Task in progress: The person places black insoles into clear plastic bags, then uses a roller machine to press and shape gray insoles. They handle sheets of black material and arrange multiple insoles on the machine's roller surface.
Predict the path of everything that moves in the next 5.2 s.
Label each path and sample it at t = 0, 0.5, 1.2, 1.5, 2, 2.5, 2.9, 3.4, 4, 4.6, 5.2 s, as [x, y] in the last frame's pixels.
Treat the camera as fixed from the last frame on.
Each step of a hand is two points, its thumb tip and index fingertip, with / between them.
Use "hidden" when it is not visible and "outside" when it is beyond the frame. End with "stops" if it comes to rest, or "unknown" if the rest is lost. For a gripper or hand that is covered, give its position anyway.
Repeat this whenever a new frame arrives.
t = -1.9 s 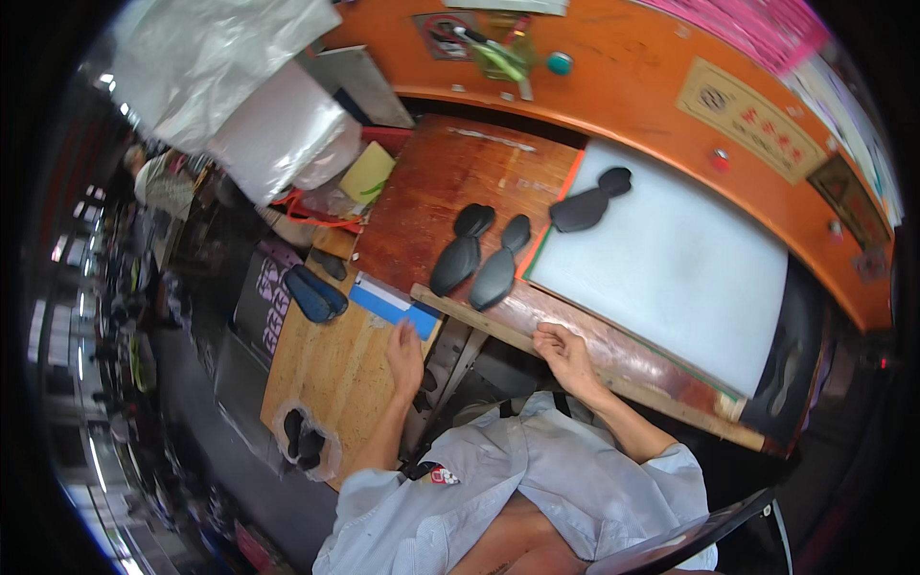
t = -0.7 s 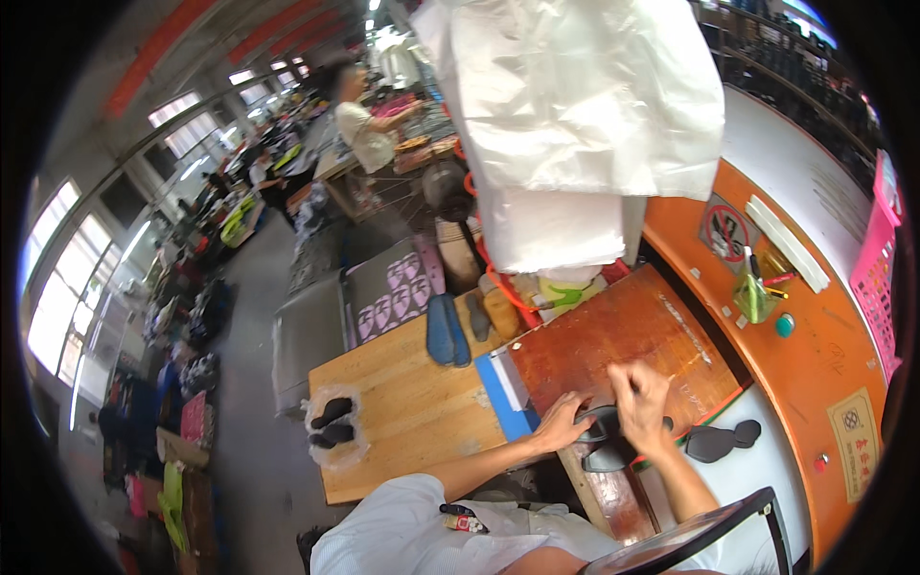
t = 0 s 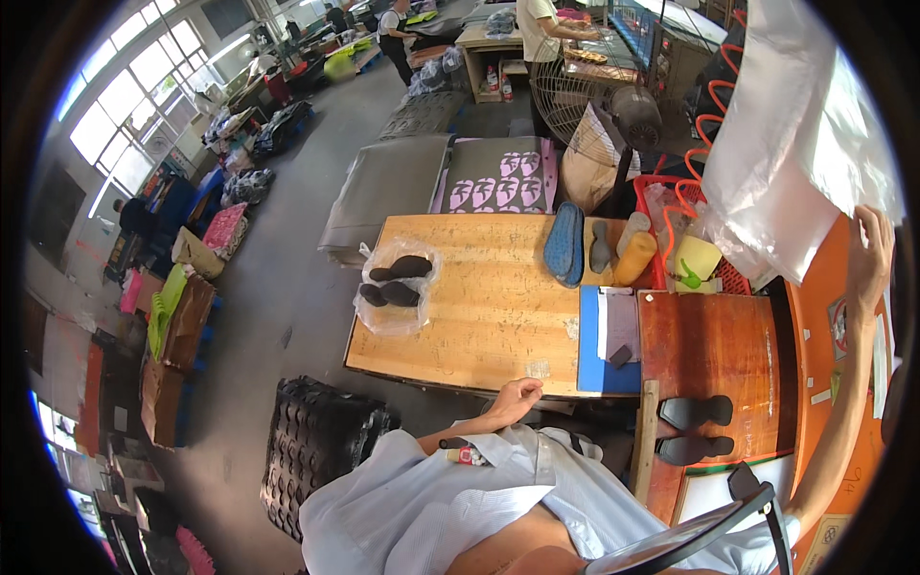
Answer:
clear plastic bag: hidden [764, 248] [485, 326] [476, 326] [471, 337] [469, 339] [470, 360] [487, 357] [469, 373] [476, 254] [488, 264]
left hand: [539, 393]/[539, 387] [541, 345]/[547, 334] [488, 292]/[501, 289] [460, 293]/[471, 295] [462, 293]/[469, 294] [472, 317]/[480, 306] [461, 319]/[454, 288] [462, 342]/[468, 344] [462, 354]/[466, 328] [403, 265]/[404, 250] [419, 286]/[415, 277]
right hand: [857, 220]/[858, 204] [731, 293]/[728, 281] [507, 315]/[514, 319] [495, 321]/[491, 325] [519, 348]/[526, 348] [493, 338]/[493, 346] [492, 349]/[490, 354] [488, 355]/[491, 358] [476, 353]/[483, 349] [563, 269]/[579, 260] [559, 303]/[566, 290]

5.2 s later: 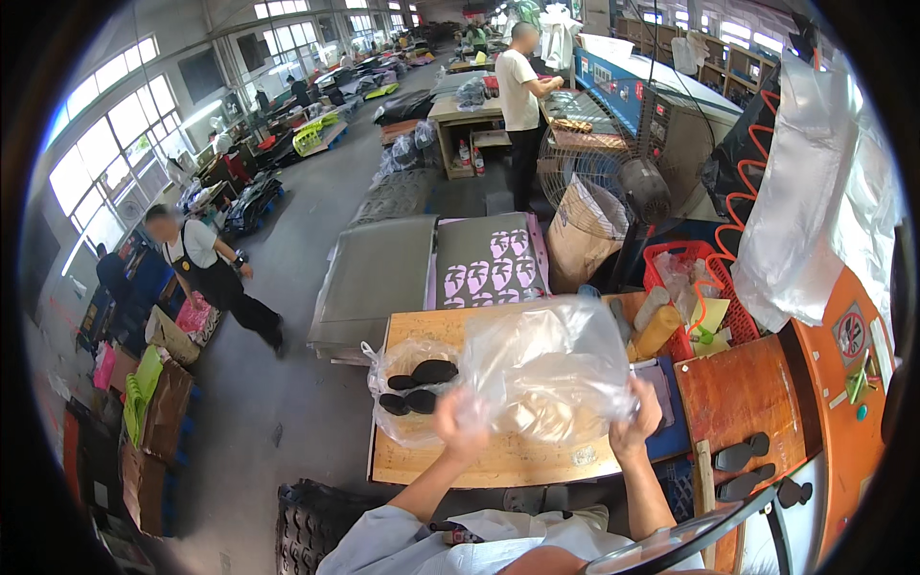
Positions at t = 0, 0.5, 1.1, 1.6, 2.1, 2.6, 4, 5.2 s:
clear plastic bag: [546, 371] [563, 457] [565, 456] [523, 447] [518, 473] [527, 471] [529, 451] [573, 428]
left hand: [473, 403]/[465, 393] [510, 461]/[517, 471] [494, 462]/[502, 454] [450, 444]/[457, 443] [438, 441]/[451, 441] [453, 471]/[459, 470] [500, 466]/[500, 444] [611, 444]/[620, 430]
right hand: [618, 396]/[626, 383] [624, 422]/[620, 424] [648, 416]/[636, 417] [591, 452]/[592, 459] [574, 493]/[567, 503] [597, 446]/[585, 457] [555, 477]/[558, 448] [698, 500]/[710, 500]

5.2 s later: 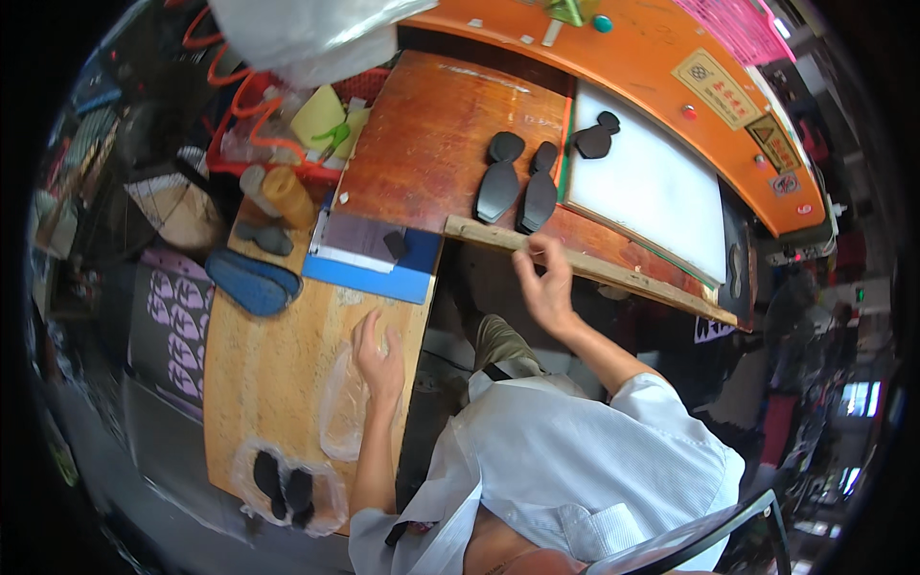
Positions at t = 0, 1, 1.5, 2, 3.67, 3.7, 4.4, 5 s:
stack of dark gray insoles: [538, 191] [531, 185] [549, 144] [504, 162] [491, 170] [494, 169] [489, 178] [487, 184]
stack of dark gray insoles: [499, 180] [497, 173] [495, 179] [495, 182] [477, 173] [479, 172] hidden hidden
left hand: [390, 330]/[377, 312] [484, 190]/[472, 177] [475, 174]/[476, 177] [489, 182]/[482, 180] [474, 213]/[449, 150] [478, 213]/[449, 150] [484, 213]/[464, 160] [487, 220]/[460, 164]
right hand: [519, 257]/[531, 242] [522, 187]/[522, 196] [545, 147]/[536, 148] [499, 179]/[500, 194] [486, 203]/[497, 147] [486, 199]/[502, 144] [484, 214]/[495, 158] [488, 217]/[493, 154]

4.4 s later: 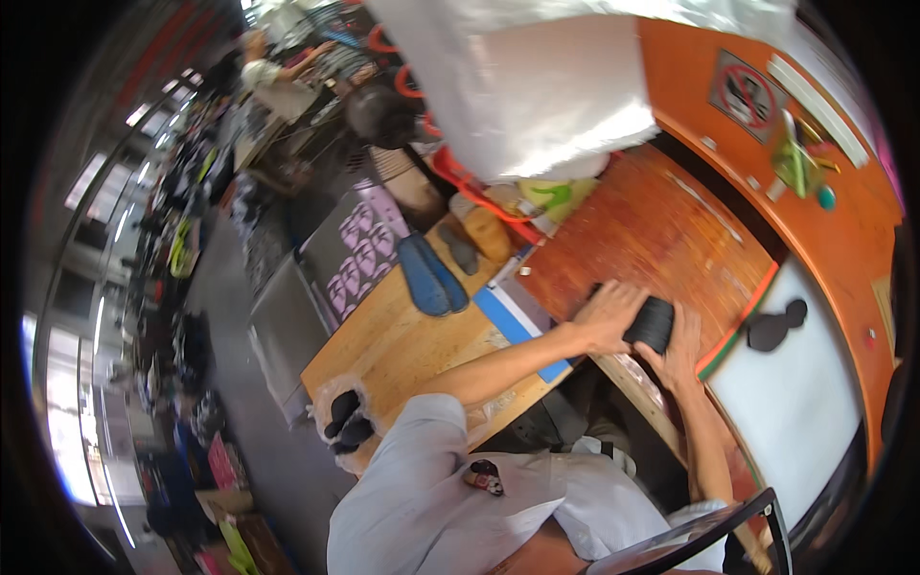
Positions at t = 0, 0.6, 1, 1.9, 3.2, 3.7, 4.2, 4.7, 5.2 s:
clear plastic bag: [438, 414] [438, 414] [438, 414] [438, 414] [438, 414] [490, 421] [462, 409] [409, 369] [409, 369]
stack of dark gray insoles: [650, 323] [648, 326] [641, 319] [510, 378] [440, 413] [432, 415] [430, 398] [397, 361] [397, 361]
left hand: [635, 346]/[645, 287] [638, 351]/[644, 287] [618, 340]/[629, 282] [491, 385]/[499, 356] [434, 426]/[436, 419] [429, 433]/[411, 430] [421, 412]/[427, 415] [388, 392]/[397, 390] [585, 351]/[586, 332]
right hand: [634, 347]/[674, 300] [637, 350]/[675, 294] [641, 341]/[674, 291] [544, 377]/[560, 350] [454, 405]/[467, 389] [471, 390]/[491, 367] [453, 383]/[469, 382] [450, 363]/[461, 365] [734, 372]/[744, 364]

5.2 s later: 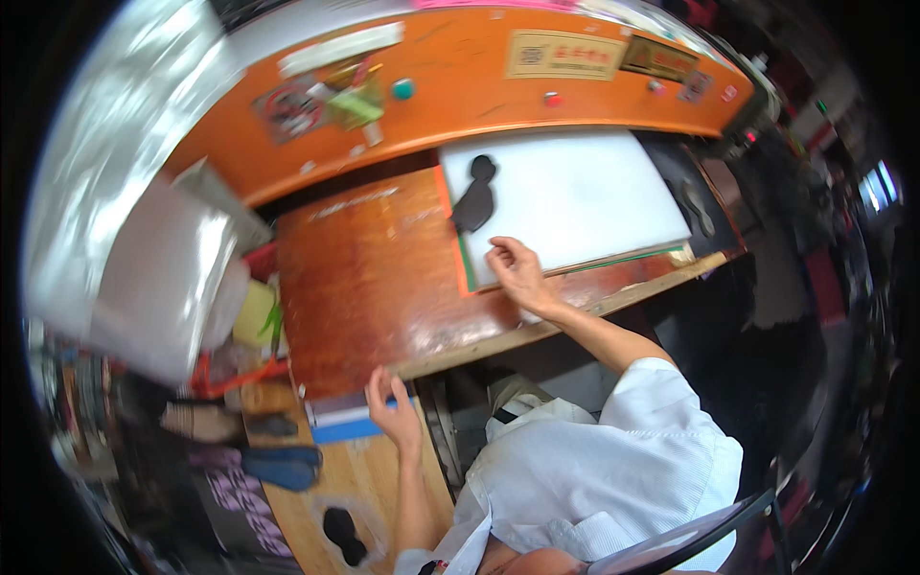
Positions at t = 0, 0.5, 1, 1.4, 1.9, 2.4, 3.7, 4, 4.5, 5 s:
thin stack of black insoles: [476, 197] [467, 195] [503, 230] [522, 232] [544, 236] [535, 236] [454, 242] [425, 281] [424, 295] [438, 292]
left hand: [395, 382]/[381, 372] [437, 218]/[426, 223] [489, 258]/[485, 263] [512, 245]/[515, 213] [509, 255]/[511, 239] [506, 258]/[506, 249] [467, 257]/[460, 254] [439, 295]/[429, 297] [425, 315]/[409, 315] [435, 317]/[408, 316]
right hand: [490, 255]/[491, 242] [456, 213]/[466, 214] [488, 234]/[483, 242] [519, 255]/[523, 246] [518, 248]/[525, 237] [514, 262]/[515, 250] [442, 220]/[450, 238] [410, 260]/[417, 271] [479, 259]/[475, 257] [547, 315]/[542, 313]

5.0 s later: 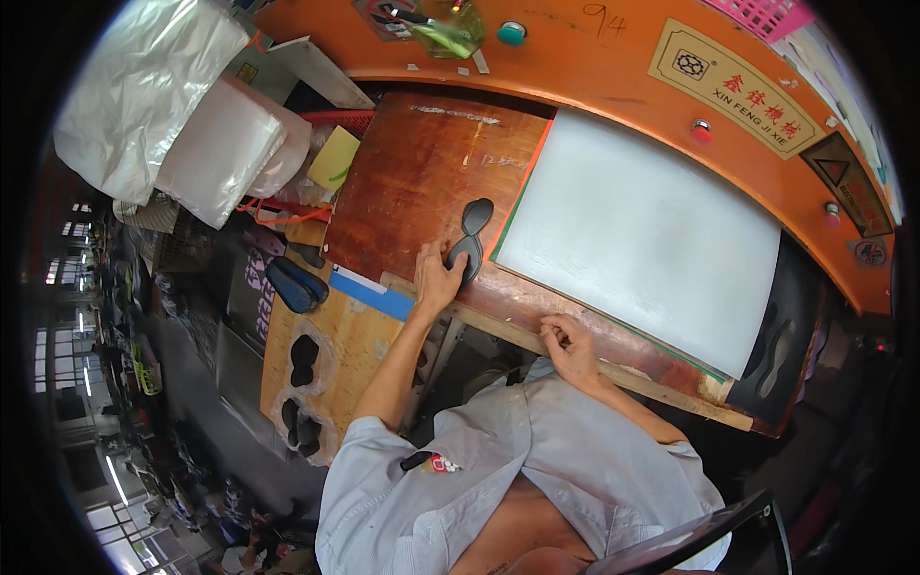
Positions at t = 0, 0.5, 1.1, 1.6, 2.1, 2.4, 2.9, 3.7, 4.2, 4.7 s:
thin stack of black insoles: [469, 241] [478, 218] [483, 262] hidden hidden hidden hidden hidden hidden hidden
large black rubber sheet: [677, 562] [677, 562] [677, 562] [677, 562] [677, 562] [677, 562] [676, 555] [724, 526] [712, 523] [708, 536]
left hand: [464, 256]/[445, 240] [483, 221]/[468, 208] [567, 371]/[569, 371] [628, 426]/[626, 420] [650, 474]/[651, 472] [657, 531]/[663, 527] outside [688, 572]/[695, 561] [682, 564]/[691, 555] [669, 573]/[676, 563]
right hand: [546, 329]/[544, 324] [534, 334]/[534, 326] [611, 378]/[605, 373] [630, 430]/[627, 424] [592, 557]/[592, 553] outside outside outside outside outside

